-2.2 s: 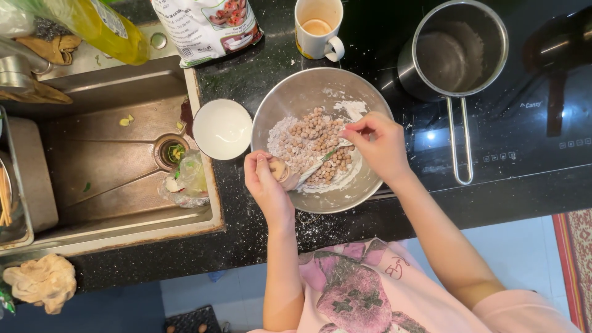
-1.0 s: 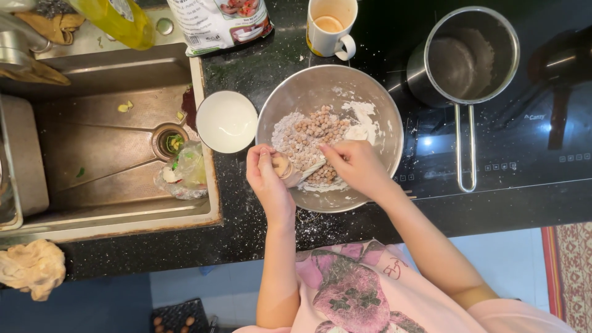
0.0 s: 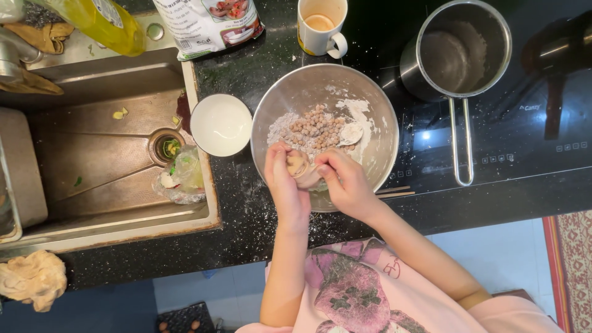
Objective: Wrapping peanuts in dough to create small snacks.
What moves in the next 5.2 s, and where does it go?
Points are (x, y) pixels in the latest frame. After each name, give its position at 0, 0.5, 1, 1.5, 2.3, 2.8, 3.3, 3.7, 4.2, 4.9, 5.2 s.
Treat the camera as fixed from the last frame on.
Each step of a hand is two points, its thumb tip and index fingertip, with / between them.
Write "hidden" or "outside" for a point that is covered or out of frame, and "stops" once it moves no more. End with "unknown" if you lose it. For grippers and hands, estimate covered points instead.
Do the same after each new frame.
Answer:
small lump of tan dough: (299, 166) (280, 174) (282, 171) (284, 169) (283, 167) (284, 166) (283, 166) (284, 165) (305, 161) (292, 156) (289, 155)
left hand: (279, 148)/(286, 148) (259, 150)/(267, 155) (261, 147)/(269, 152) (265, 146)/(272, 149) (266, 146)/(273, 150) (267, 145)/(272, 147) (266, 145)/(272, 146) (268, 143)/(275, 145) (301, 143)/(298, 135) (288, 140)/(280, 133) (286, 139)/(280, 133)
right hand: (320, 166)/(319, 163) (357, 130)/(363, 127) (361, 130)/(360, 133) (351, 137)/(355, 132) (360, 127)/(351, 125) (349, 135)/(344, 141) (324, 145)/(340, 171) (324, 144)/(326, 110) (319, 166)/(320, 152) (344, 135)/(350, 155) (343, 146)/(345, 146)

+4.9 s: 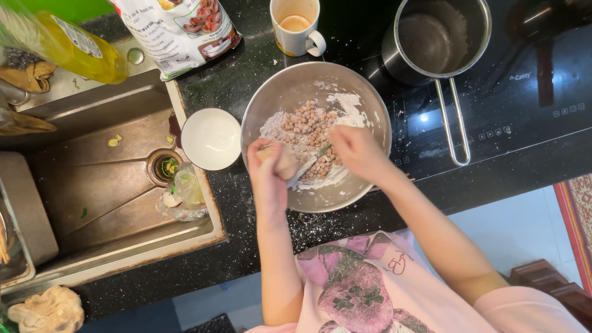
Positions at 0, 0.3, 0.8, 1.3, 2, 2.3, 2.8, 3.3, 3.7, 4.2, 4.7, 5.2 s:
small lump of tan dough: (282, 161) (279, 160) (280, 160) (280, 159) (283, 159) (282, 159) (281, 160) (282, 159) (284, 159) (296, 164) (265, 164) (287, 182)
left hand: (275, 146)/(267, 140) (274, 145)/(268, 140) (275, 144)/(267, 140) (275, 144)/(267, 139) (275, 145)/(270, 139) (275, 145)/(271, 139) (276, 146)/(270, 140) (277, 145)/(271, 139) (283, 146)/(276, 140) (291, 151)/(288, 144) (263, 145)/(257, 144) (303, 167)/(308, 160)
right hand: (331, 134)/(340, 152) (332, 144)/(335, 144) (330, 144)/(336, 143) (340, 133)/(337, 130) (326, 137)/(336, 135) (336, 123)/(338, 139) (333, 126)/(341, 145) (335, 131)/(343, 151) (328, 132)/(324, 119) (314, 165)/(310, 155) (331, 143)/(333, 157) (317, 168)/(314, 155)

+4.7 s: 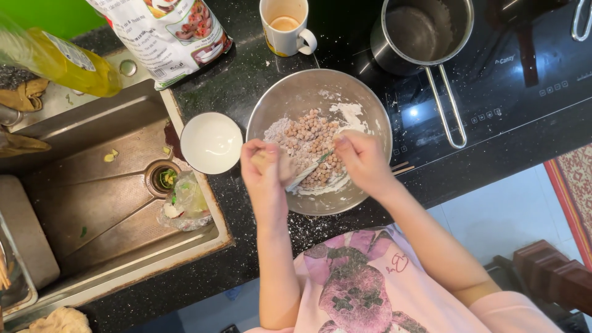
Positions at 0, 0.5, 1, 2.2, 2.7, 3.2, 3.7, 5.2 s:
small lump of tan dough: (274, 165) (296, 181) (294, 179) (282, 184) (281, 186) (292, 189) (288, 180) (295, 176)
left hand: (271, 145)/(265, 145) (313, 165)/(316, 158) (316, 168)/(316, 169) (271, 160)/(279, 163) (270, 162)/(279, 165) (287, 163)/(298, 159) (258, 159)/(279, 154) (270, 162)/(275, 156)
right hand: (337, 139)/(339, 154) (326, 165)/(323, 152) (328, 171)/(326, 161) (322, 156)/(328, 156) (301, 143)/(294, 137) (302, 166)/(295, 157) (317, 166)/(309, 157) (313, 176)/(312, 169)

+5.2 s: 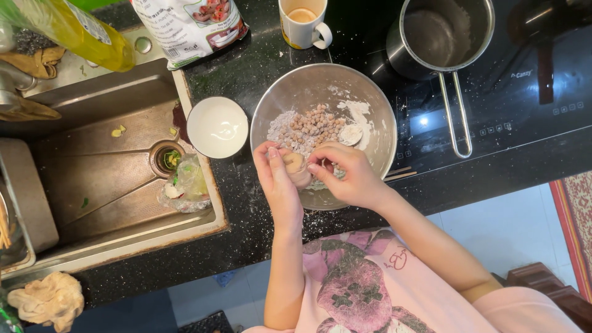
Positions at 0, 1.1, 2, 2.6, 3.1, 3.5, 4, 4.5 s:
small lump of tan dough: (295, 167) (285, 169) (296, 178) (290, 174) (290, 175) (289, 178) (285, 177) (277, 174)
left hand: (271, 152)/(277, 146) (260, 154)/(268, 149) (321, 159)/(317, 151) (283, 152)/(292, 166) (280, 153)/(292, 165) (287, 155)/(291, 144) (285, 157)/(292, 164) (298, 156)/(292, 150)
right hand: (312, 169)/(312, 162) (334, 137)/(331, 131) (327, 151)/(324, 156) (349, 135)/(354, 156) (340, 139)/(331, 137) (335, 140)/(328, 140) (325, 136)/(324, 143) (314, 135)/(320, 127)

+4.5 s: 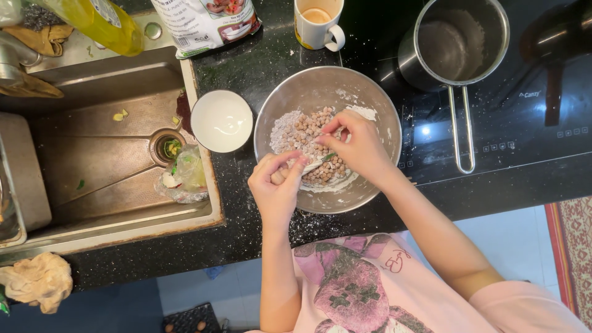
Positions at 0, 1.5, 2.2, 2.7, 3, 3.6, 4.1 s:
small lump of tan dough: (280, 175) (312, 173) (288, 175) (283, 177) (283, 174) (284, 169) (285, 167)
left hand: (303, 159)/(298, 152) (298, 147)/(305, 148) (274, 149)/(284, 152) (270, 152)/(278, 156) (269, 150)/(277, 153) (269, 146)/(276, 147) (270, 145)/(278, 146)
right hand: (321, 139)/(328, 132) (334, 169)/(327, 172) (336, 175)/(354, 173) (349, 155)/(362, 145) (344, 150)/(346, 151) (346, 142)/(338, 135) (339, 149)/(335, 144)

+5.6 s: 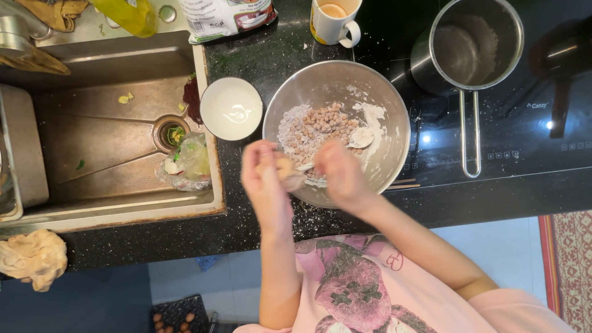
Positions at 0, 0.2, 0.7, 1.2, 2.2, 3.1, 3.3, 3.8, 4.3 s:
small lump of tan dough: (286, 171) (253, 178) (265, 172) (268, 173) (290, 168) (287, 161) stops
left hand: (266, 147)/(277, 148) (224, 157)/(233, 156) (244, 149)/(253, 149) (245, 150)/(254, 150) (272, 148)/(275, 141) (274, 133)/(278, 132) (280, 131)/(286, 128) stops
right hand: (328, 156)/(321, 164) (356, 132)/(351, 145) (334, 151)/(337, 150) (323, 150)/(318, 146) (301, 178)/(303, 162) (356, 130)/(344, 132) (356, 126)/(347, 130) (363, 123)/(354, 122) (348, 134)/(348, 116)

